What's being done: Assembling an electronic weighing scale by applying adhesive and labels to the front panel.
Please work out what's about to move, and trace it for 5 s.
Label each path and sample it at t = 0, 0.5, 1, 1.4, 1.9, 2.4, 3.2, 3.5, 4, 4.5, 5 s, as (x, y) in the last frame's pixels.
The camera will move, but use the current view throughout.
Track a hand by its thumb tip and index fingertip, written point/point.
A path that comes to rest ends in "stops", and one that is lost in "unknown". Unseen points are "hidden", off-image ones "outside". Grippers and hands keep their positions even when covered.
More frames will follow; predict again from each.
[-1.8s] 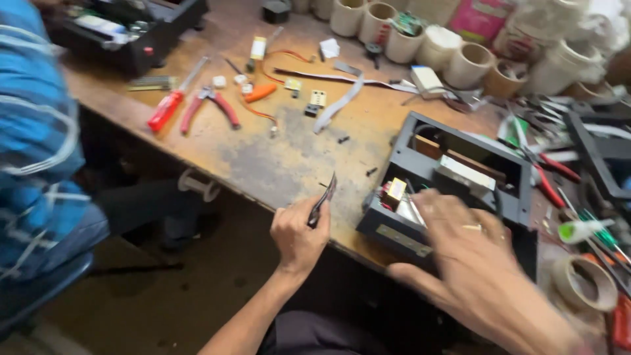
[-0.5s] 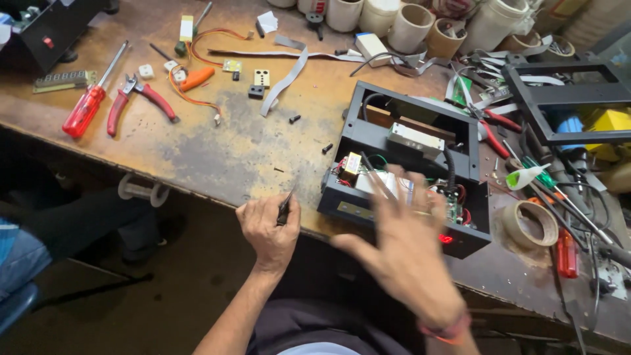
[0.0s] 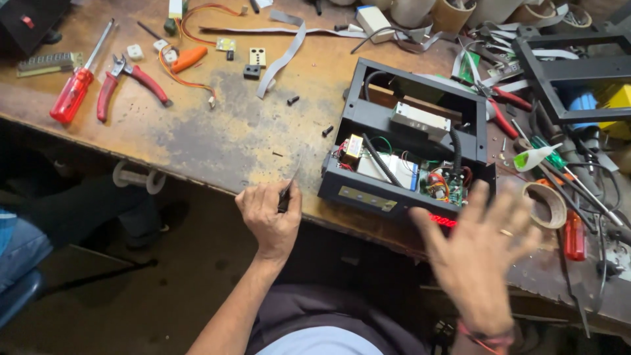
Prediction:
black keypad label with white back: (287, 193) (287, 196) (292, 192) (344, 186) (370, 204) (391, 226) (393, 235) (393, 242) (379, 270) (380, 270) (387, 276)
left hand: (293, 184)/(288, 183) (292, 188)/(285, 188) (298, 196)/(290, 190) (343, 196)/(341, 189) (362, 214)/(362, 203) (374, 234)/(373, 219) (398, 260)/(392, 216) (397, 265)/(393, 228) (383, 263)/(399, 251) (383, 267)/(399, 255) (395, 274)/(409, 252)
right hand: (411, 213)/(478, 181) (384, 210)/(446, 170) (344, 231)/(404, 172) (359, 226)/(408, 178) (446, 214)/(476, 192) (426, 232)/(423, 218) (423, 242)/(419, 227) (434, 245)/(417, 229) (400, 261)/(402, 245) (397, 260)/(402, 243) (406, 262)/(403, 245)

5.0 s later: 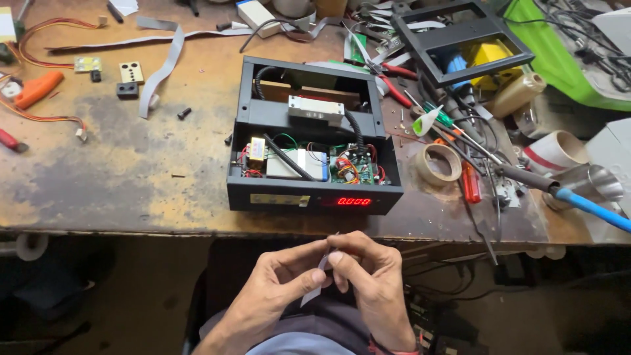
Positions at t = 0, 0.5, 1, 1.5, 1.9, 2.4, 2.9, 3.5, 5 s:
black keypad label with white back: (318, 276) (315, 253) (324, 236) (320, 234) (325, 242) (311, 228) (305, 219) (309, 220) (296, 216)
white backing paper strip: hidden hidden hidden hidden hidden (326, 234) (328, 254) (340, 259) (268, 274)
left hand: (323, 274)/(336, 246) (312, 260)/(320, 227) (322, 246)/(328, 214) (318, 240)/(327, 211) (324, 252)/(335, 221) (309, 240)/(314, 207) (301, 235)/(308, 201) (301, 248)/(305, 215) (285, 222)/(292, 190)
right hand: (335, 258)/(329, 242) (397, 215)/(413, 173) (390, 183)/(382, 186) (343, 228)/(339, 217) (337, 230)/(334, 221) (331, 246)/(327, 249) (351, 273)/(344, 274) (373, 290)/(369, 283) (298, 273)/(303, 244)

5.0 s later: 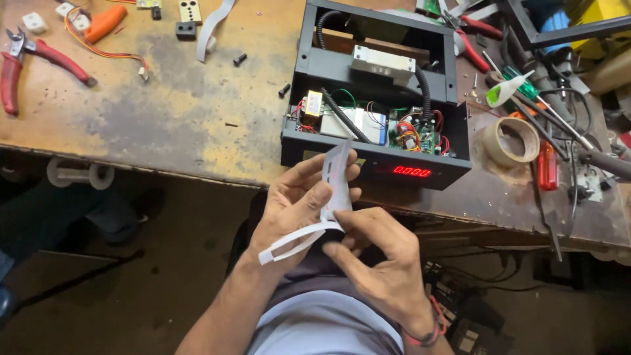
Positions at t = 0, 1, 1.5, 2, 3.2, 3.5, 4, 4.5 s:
black keypad label with white back: (336, 182) (334, 195) (303, 184) (260, 210) hidden hidden hidden hidden
white backing paper strip: (301, 240) (380, 198) hidden hidden hidden hidden hidden hidden
white and green glue bottle: (506, 90) (506, 90) (506, 90) (526, 91) (522, 118) (544, 16) outside outside
open black weighing scale: (377, 93) (377, 93) (377, 93) (377, 93) (449, 60) outside outside outside
left hand: (325, 188)/(334, 153) (320, 202)/(332, 168) (290, 187)/(296, 141) (241, 194)/(268, 176) (385, 113)/(357, 14) (421, 48)/outside (426, 40)/outside (432, 36)/outside
right hand: (333, 243)/(340, 213) (386, 227)/(377, 221) (540, 115)/(547, 116) (510, 93)/(530, 91) (500, 146)/(536, 93) (527, 37)/outside outside outside

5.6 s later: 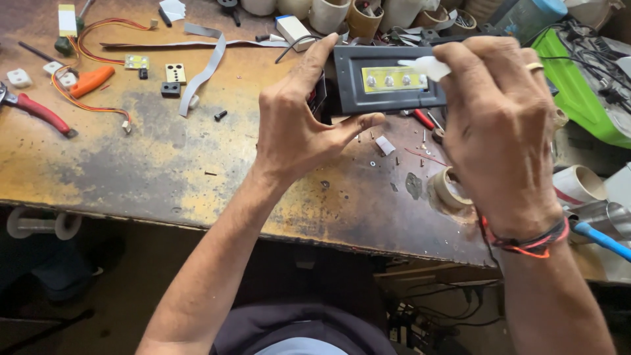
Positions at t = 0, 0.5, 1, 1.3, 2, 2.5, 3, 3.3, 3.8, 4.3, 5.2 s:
white and green glue bottle: (436, 68) (433, 69) (432, 67) (429, 66) (403, 70) (394, 97) (423, 105) (447, 104) (416, 99) (414, 107) (465, 82)
right hand: (445, 81)/(444, 58) (450, 81)/(442, 60) (450, 80)/(443, 55) (444, 79)/(437, 57) (420, 84)/(414, 57) (412, 108)/(404, 80) (435, 115)/(432, 88) (455, 113)/(454, 89) (428, 111)/(424, 80) (422, 115)/(422, 88) (473, 97)/(478, 70)

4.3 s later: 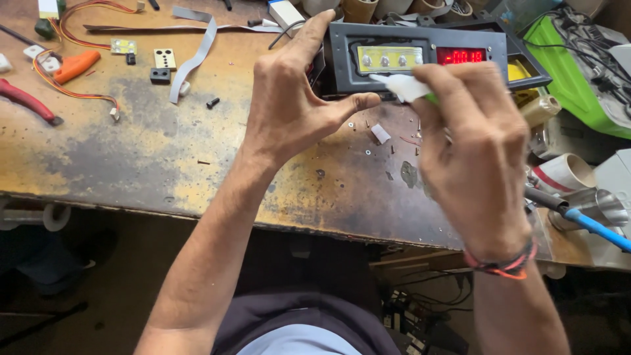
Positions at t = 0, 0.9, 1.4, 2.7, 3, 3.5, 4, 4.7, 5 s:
white and green glue bottle: (410, 89) (465, 63) (452, 58) (410, 95) (421, 98) (449, 89) (412, 64) (383, 74) (384, 96)
right hand: (419, 98)/(419, 68) (471, 79)/(477, 50) (459, 70)/(461, 39) (415, 107)/(418, 77) (429, 108)/(431, 77) (449, 96)/(457, 67) (423, 75)/(423, 48) (394, 85)/(392, 53) (393, 107)/(392, 75)

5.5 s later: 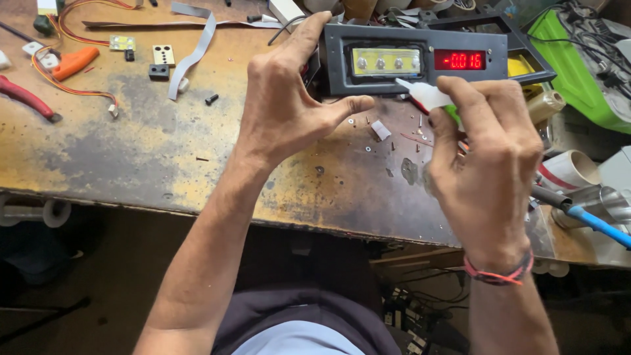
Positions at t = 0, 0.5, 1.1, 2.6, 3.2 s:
white and green glue bottle: (433, 98) (457, 80) (434, 67) (449, 118) (437, 118)
open black weighing scale: (412, 63) (409, 67) (408, 70) (351, 111) (342, 111)
left hand: (369, 100)/(327, 11) (364, 106)/(326, 17) (365, 109)/(326, 18) (278, 176)/(273, 137) (336, 267)/(332, 172)
right hand: (436, 109)/(442, 77) (453, 88)/(468, 62) (437, 77)/(442, 50) (437, 124)/(449, 120) (377, 197)/(369, 191)

